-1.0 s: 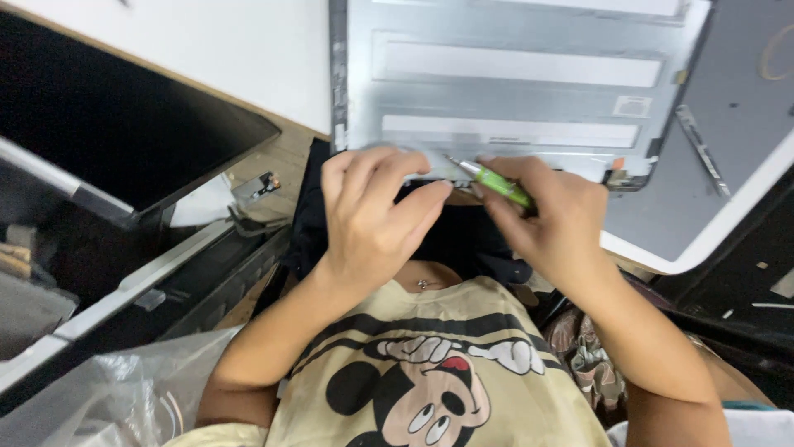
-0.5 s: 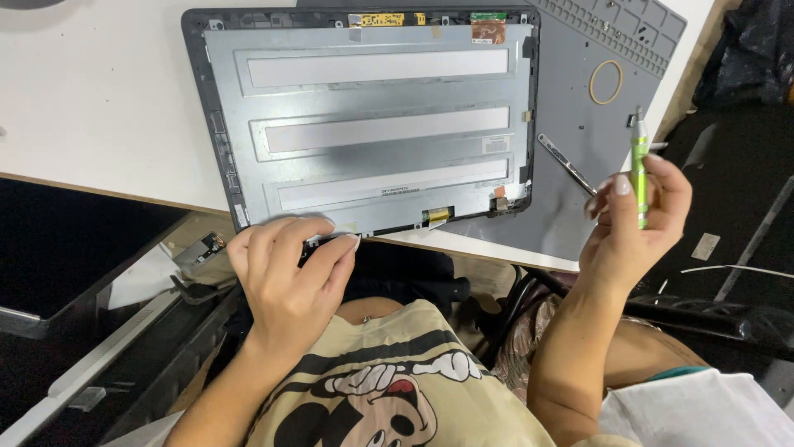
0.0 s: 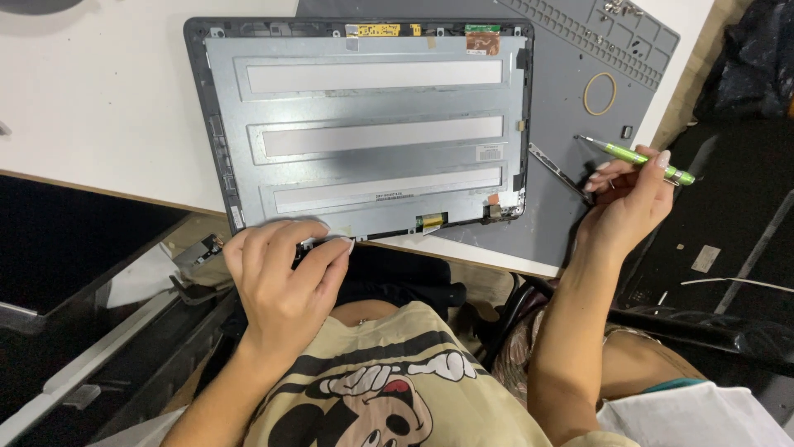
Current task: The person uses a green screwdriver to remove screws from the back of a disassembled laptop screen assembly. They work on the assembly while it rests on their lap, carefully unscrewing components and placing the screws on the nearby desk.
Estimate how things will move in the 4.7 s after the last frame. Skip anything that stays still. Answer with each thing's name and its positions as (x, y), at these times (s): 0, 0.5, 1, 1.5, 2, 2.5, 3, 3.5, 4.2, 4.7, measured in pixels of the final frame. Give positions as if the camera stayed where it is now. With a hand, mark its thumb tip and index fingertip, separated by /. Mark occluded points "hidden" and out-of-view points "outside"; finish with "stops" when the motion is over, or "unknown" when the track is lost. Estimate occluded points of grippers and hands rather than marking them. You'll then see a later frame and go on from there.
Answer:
green screwdriver: (636, 159) (638, 163) (606, 215) (438, 243) (439, 238) stops
left hand: (340, 233)/(343, 248) (338, 229)/(345, 246) (328, 235)/(332, 252) (289, 234)/(305, 255) (286, 232)/(301, 254) (286, 231)/(304, 253) (284, 233)/(302, 255) (283, 240)/(299, 258) (302, 252)/(316, 248) (319, 240)/(321, 247)
right hand: (666, 158)/(635, 153) (667, 163)/(640, 159) (644, 226)/(611, 208) (452, 246)/(443, 237) (448, 238)/(439, 231) stops

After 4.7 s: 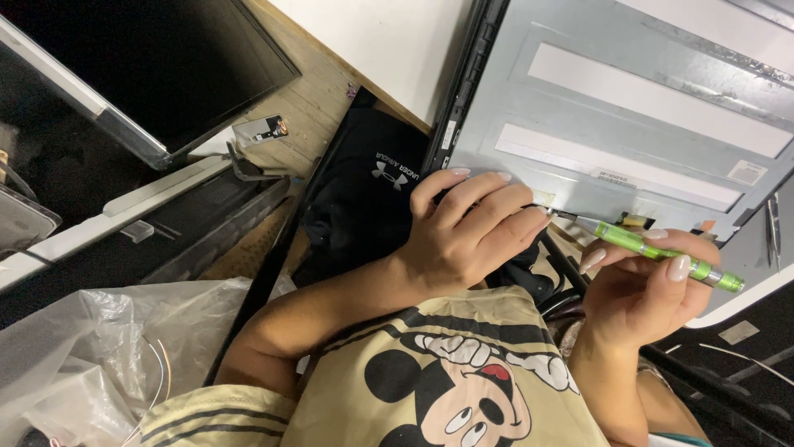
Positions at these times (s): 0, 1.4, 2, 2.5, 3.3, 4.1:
green screwdriver: (653, 250) (647, 240) (649, 232) (656, 218) (654, 243) (637, 239)
left hand: (542, 207)/(536, 215) (560, 217)/(536, 214) (567, 203)/(534, 217) (567, 210)/(532, 217) (549, 193)/(544, 214) (550, 210)/(554, 224)
right hand: (677, 258)/(655, 242) (672, 245)/(647, 231) (682, 233)/(645, 218) (690, 221)/(651, 210) (689, 246)/(654, 236) (670, 238)/(630, 228)

